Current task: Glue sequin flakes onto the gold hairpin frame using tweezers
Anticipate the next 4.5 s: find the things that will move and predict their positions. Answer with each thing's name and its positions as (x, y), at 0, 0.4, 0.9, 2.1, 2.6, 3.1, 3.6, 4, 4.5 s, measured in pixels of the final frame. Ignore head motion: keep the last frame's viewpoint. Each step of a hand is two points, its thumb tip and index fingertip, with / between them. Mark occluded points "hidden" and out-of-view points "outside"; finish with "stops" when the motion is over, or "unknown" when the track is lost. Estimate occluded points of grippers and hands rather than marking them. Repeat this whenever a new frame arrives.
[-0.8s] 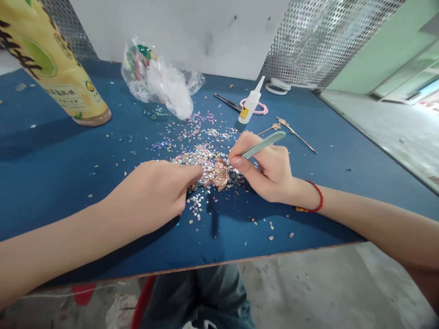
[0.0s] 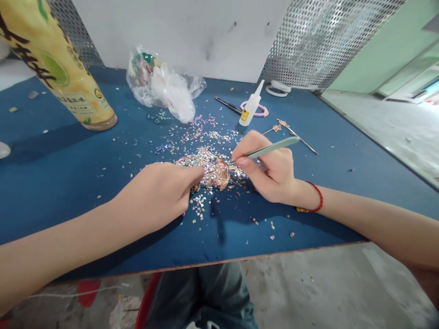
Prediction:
mint green tweezers: (266, 150) (281, 120) (267, 124) (248, 140) (246, 142) (258, 130) (290, 165) (276, 170) (271, 171)
gold butterfly hairpin frame: (222, 175) (221, 162) (211, 155) (206, 148) (208, 150) (209, 156) (231, 182) stops
left hand: (187, 181)/(189, 193) (181, 171)/(192, 178) (171, 163)/(186, 167) (172, 159)/(183, 165) (175, 159)/(183, 168) (177, 167)/(184, 176) (189, 190)/(195, 200) (189, 193)/(195, 202) (186, 197)/(195, 201)
right hand: (237, 160)/(233, 168) (258, 124)/(248, 133) (246, 131)/(239, 141) (241, 153)/(240, 161) (238, 156)/(238, 162) (246, 143)/(242, 153) (251, 172)/(243, 176) (240, 179)/(235, 181) (236, 177)/(234, 181)

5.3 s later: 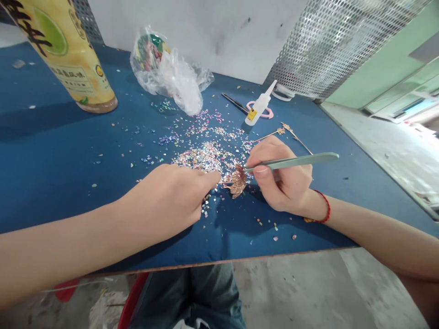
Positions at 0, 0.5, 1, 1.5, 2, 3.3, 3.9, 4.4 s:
mint green tweezers: (291, 163) (292, 161) (293, 155) (289, 158) (290, 159) (286, 159) (317, 151) (278, 133)
left hand: (191, 191)/(202, 195) (191, 192)/(201, 195) (192, 187)/(199, 197) (192, 186)/(199, 196) (193, 187)/(199, 198) (192, 189)/(199, 200) (188, 188)/(200, 199) (193, 180)/(209, 186)
right hand: (254, 170)/(246, 175) (257, 170)/(248, 174) (261, 163)/(250, 170) (255, 167)/(245, 173) (259, 168)/(247, 176) (254, 168)/(245, 175) (276, 162)/(260, 167) (264, 134)/(252, 149)

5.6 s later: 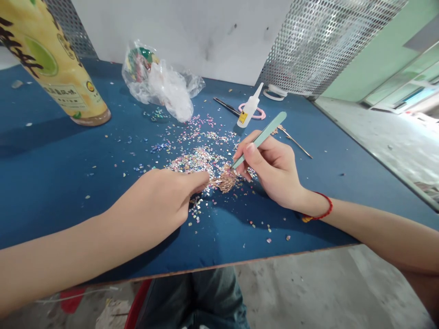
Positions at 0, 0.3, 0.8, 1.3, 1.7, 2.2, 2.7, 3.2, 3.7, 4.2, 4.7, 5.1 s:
mint green tweezers: (260, 140) (260, 139) (259, 140) (259, 140) (258, 139) (258, 131) (245, 141) (243, 144) (241, 144) (287, 140) (273, 158) (269, 164)
gold butterfly hairpin frame: (227, 179) (227, 179) (227, 179) (227, 179) (227, 179) (219, 160) (209, 147) (210, 148) (210, 151) (215, 161) (222, 175) (223, 176)
left hand: (185, 189)/(195, 198) (186, 189)/(197, 197) (185, 189)/(196, 197) (187, 189)/(195, 199) (187, 188)/(195, 198) (192, 170)/(187, 186) (194, 160)/(183, 177) (192, 161)/(183, 177) (194, 164)/(182, 179) (191, 171)/(186, 188) (190, 181)/(191, 194) (191, 182)/(186, 197)
right hand: (246, 144)/(238, 161) (246, 145)/(237, 162) (246, 143)/(237, 160) (246, 143)/(238, 161) (247, 142)/(238, 158) (248, 135)/(242, 150) (235, 153)/(235, 162) (232, 155)/(234, 162) (230, 155)/(231, 162) (257, 153)/(244, 158) (243, 166)/(232, 169) (240, 171)/(230, 174)

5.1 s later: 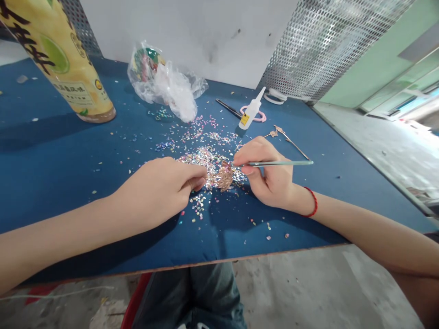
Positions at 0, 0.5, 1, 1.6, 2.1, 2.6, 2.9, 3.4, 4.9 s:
mint green tweezers: (272, 164) (268, 162) (268, 161) (266, 149) (257, 151) (252, 153) (252, 153) (256, 152) (248, 155)
right hand: (244, 170)/(234, 172) (240, 167)/(232, 171) (240, 166)/(232, 171) (240, 154)/(230, 159) (231, 157)/(224, 163) (228, 158)/(223, 165) (229, 157)/(223, 163) (233, 159)/(225, 161) (217, 161)/(223, 169)

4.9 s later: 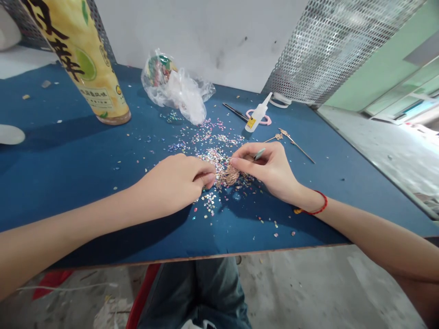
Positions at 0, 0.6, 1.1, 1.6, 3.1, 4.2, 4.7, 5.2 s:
mint green tweezers: (258, 155) (262, 155) (261, 157) (274, 141) (270, 184) (269, 184) (270, 185) (272, 154)
gold butterfly hairpin frame: (231, 173) (231, 171) (231, 172) (232, 174) (232, 216) stops
left hand: (208, 178)/(202, 191) (208, 177)/(201, 191) (209, 178)/(202, 191) (205, 178)/(197, 191) (187, 188)/(197, 205) (192, 185)/(201, 206) (195, 184)/(204, 206) (195, 181)/(200, 203)
right hand: (228, 161)/(233, 168) (232, 157)/(233, 166) (228, 163)/(232, 167) (266, 126)/(235, 147) (246, 204)/(249, 210) (246, 204)/(250, 209) (248, 204)/(255, 213) (256, 167)/(258, 178)

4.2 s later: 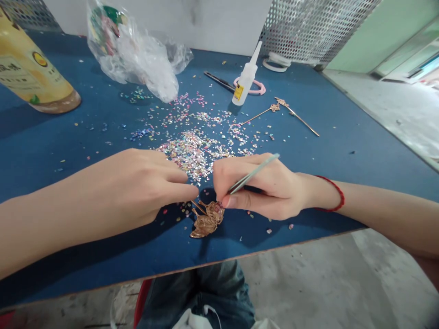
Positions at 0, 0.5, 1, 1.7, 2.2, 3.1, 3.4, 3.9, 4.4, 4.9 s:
mint green tweezers: (252, 175) (254, 176) (253, 129) (269, 134) (264, 136) (264, 139) (266, 142) (269, 145) (270, 146) (265, 146)
gold butterfly hairpin frame: (209, 219) (209, 216) (212, 212) (214, 181) (213, 181) (214, 175) stops
left hand: (159, 183)/(175, 206) (162, 181)/(180, 205) (160, 177)/(173, 203) (151, 159)/(172, 175) (152, 167)/(170, 181) (152, 174)/(170, 183) (153, 173)/(171, 183) stops
right hand: (220, 206)/(228, 211) (223, 206)/(234, 215) (231, 152)/(237, 167) (221, 171)/(222, 178) (217, 174)/(220, 174) (222, 166)/(222, 171) (223, 165)/(224, 170) (223, 165)/(227, 172) (221, 165)/(227, 171) (219, 167)/(225, 172)

